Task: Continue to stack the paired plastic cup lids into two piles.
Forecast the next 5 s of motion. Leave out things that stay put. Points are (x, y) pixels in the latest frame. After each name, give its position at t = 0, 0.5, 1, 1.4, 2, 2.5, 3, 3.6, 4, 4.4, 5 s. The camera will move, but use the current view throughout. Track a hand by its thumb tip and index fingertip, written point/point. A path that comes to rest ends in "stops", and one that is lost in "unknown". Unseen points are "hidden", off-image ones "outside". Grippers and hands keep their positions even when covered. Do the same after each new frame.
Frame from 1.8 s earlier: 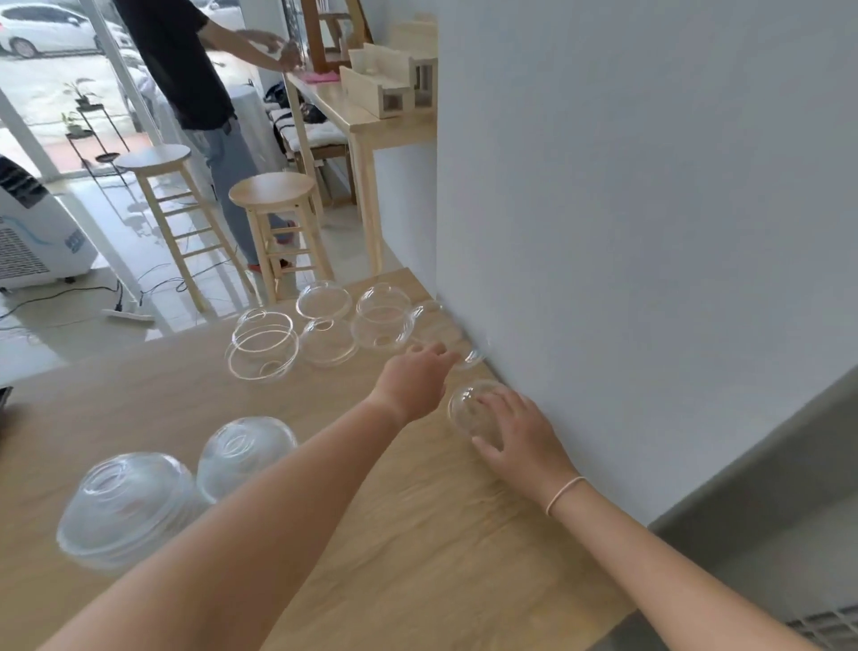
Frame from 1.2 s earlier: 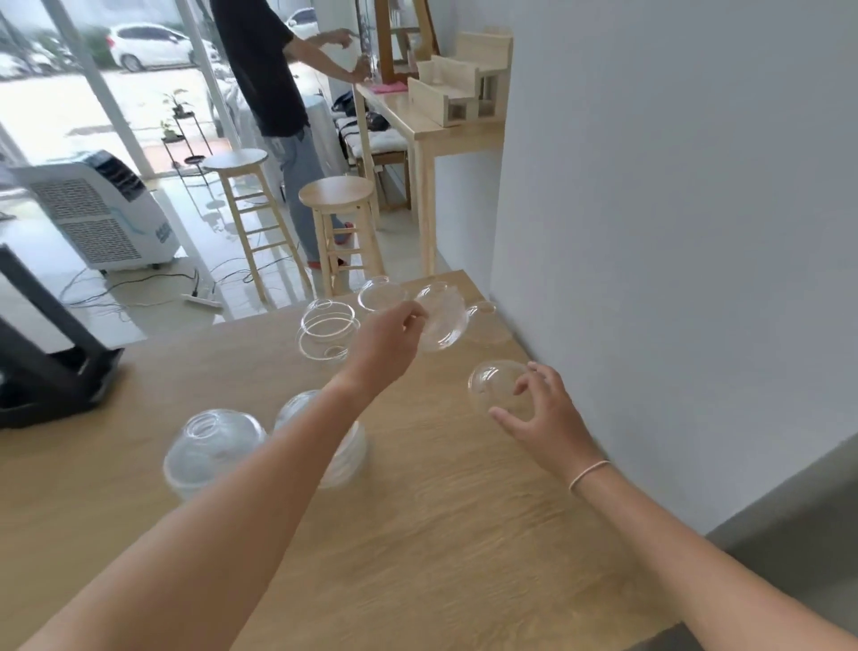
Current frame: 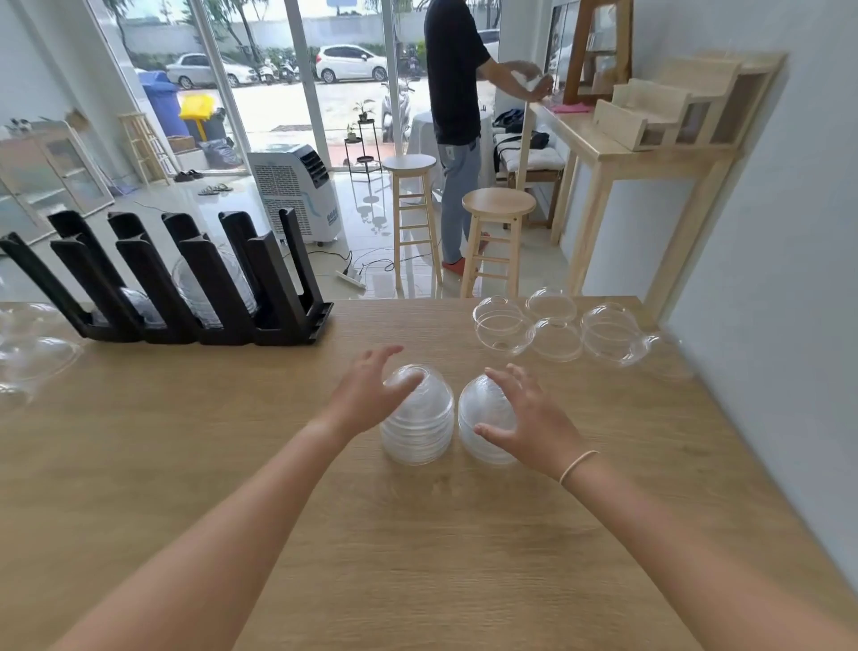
clear plastic dome lid: (501, 329) (501, 329) (501, 329) (503, 333) (470, 311) (412, 323) (415, 377) (424, 374) hidden hidden hidden
clear plastic dome lid: (555, 340) (555, 340) (555, 340) (555, 340) (538, 330) (491, 377) (486, 385) (493, 375) hidden hidden hidden
left hand: (421, 373)/(402, 344) (442, 421)/(422, 352) (459, 334)/(461, 305) (482, 349)/(494, 341) (467, 308)/(467, 309) (383, 299)/(390, 300) (377, 378)/(385, 378) (439, 400)/(424, 339) (466, 342)/(448, 290) (587, 347)/(595, 327) (608, 346)/(605, 351)
right hand: (474, 426)/(485, 366) (467, 424)/(479, 360) (530, 349)/(543, 318) (542, 341)/(554, 312) (535, 338)/(551, 334) (476, 380)/(489, 362) (473, 392)/(491, 367) (478, 384)/(494, 352) (528, 339)/(548, 322) (651, 357)/(664, 331) (644, 373)/(665, 351)

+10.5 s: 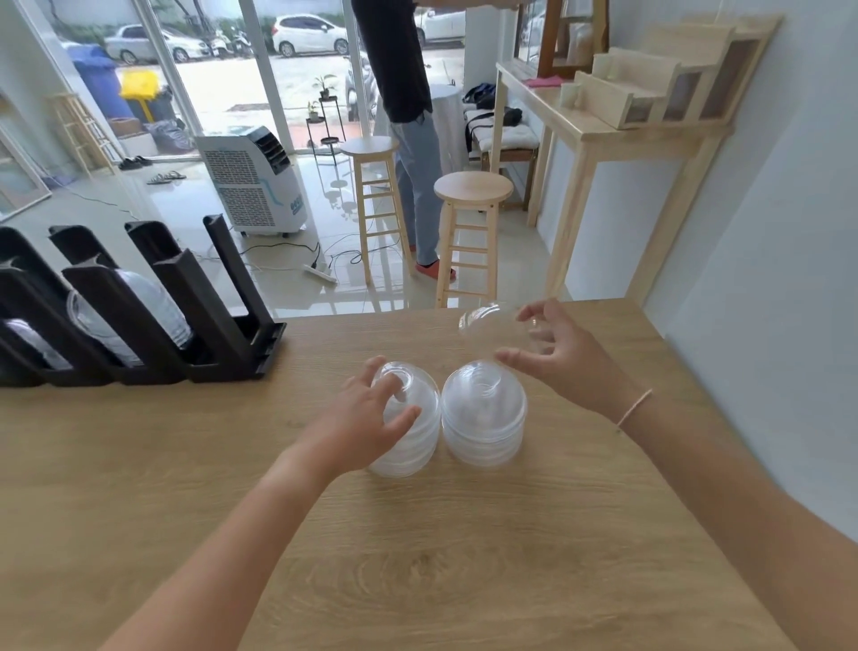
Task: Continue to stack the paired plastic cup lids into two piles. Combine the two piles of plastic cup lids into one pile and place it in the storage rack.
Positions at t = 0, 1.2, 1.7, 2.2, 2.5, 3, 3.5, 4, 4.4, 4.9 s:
stack of clear dome lids: (404, 420) (391, 409) (370, 411) (360, 411) (364, 349) (487, 343) (492, 351) (491, 350) (480, 352) (395, 353)
stack of clear dome lids: (483, 413) (483, 413) (483, 413) (483, 413) (483, 413) (483, 413) (487, 425) (486, 420) (479, 415) (447, 416)
left hand: (420, 408)/(409, 400) (361, 362)/(369, 384) (340, 366)/(357, 387) (331, 364)/(355, 386) (330, 301)/(346, 314) (476, 288)/(463, 314) (511, 344)/(494, 270) (515, 367)/(517, 294) (501, 367)/(505, 298) (400, 354)/(386, 290)
right hand: (497, 352)/(516, 322) (399, 397)/(403, 409) (388, 391)/(390, 405) (371, 378)/(383, 396) (383, 321)/(398, 333) (519, 309)/(514, 329) (497, 385)/(537, 324) (464, 444)/(527, 373) (454, 446)/(526, 366) (448, 441)/(505, 358)

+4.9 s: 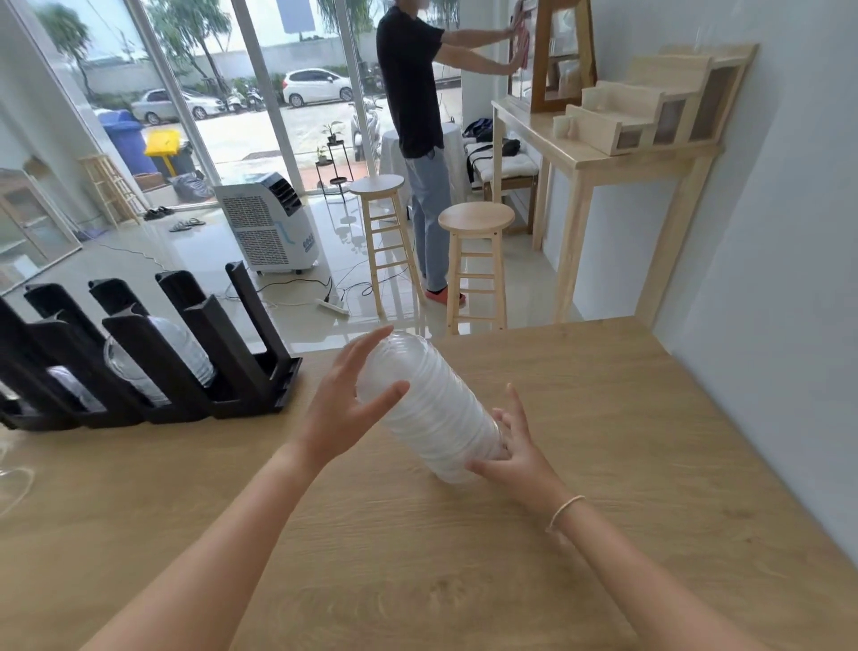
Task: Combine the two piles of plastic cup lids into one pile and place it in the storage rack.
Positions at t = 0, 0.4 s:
stack of clear dome lids: (406, 381) (375, 396)
stack of clear dome lids: (459, 440) (441, 449)
left hand: (409, 382)/(394, 323) (373, 408)/(357, 346)
right hand: (461, 465)/(511, 381) (461, 452)/(469, 415)

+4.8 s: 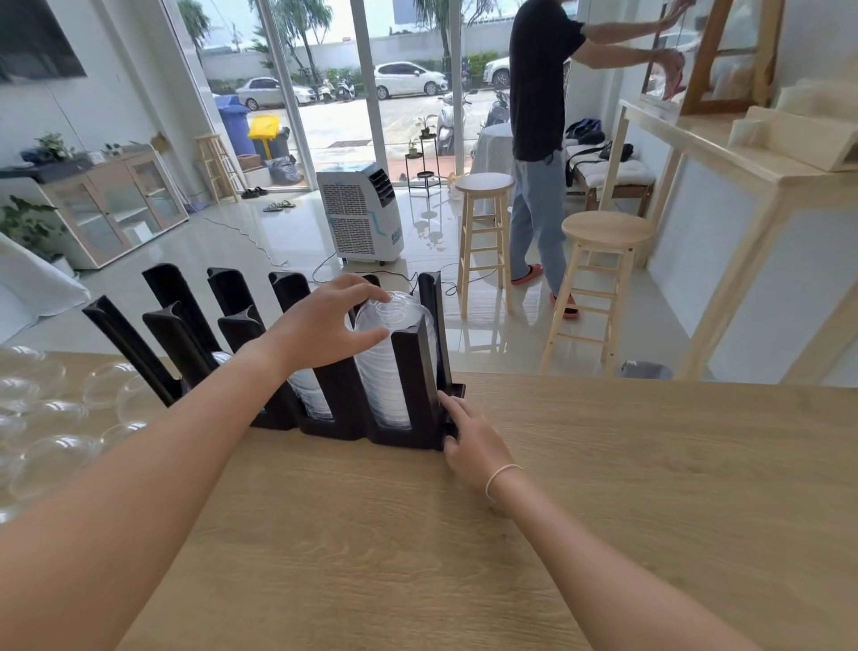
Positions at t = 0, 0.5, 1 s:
left hand: (387, 331)/(391, 299) (386, 342)/(391, 303) (404, 326)/(409, 275)
right hand: (449, 440)/(439, 391) (440, 437)/(436, 388) (493, 469)/(494, 416)

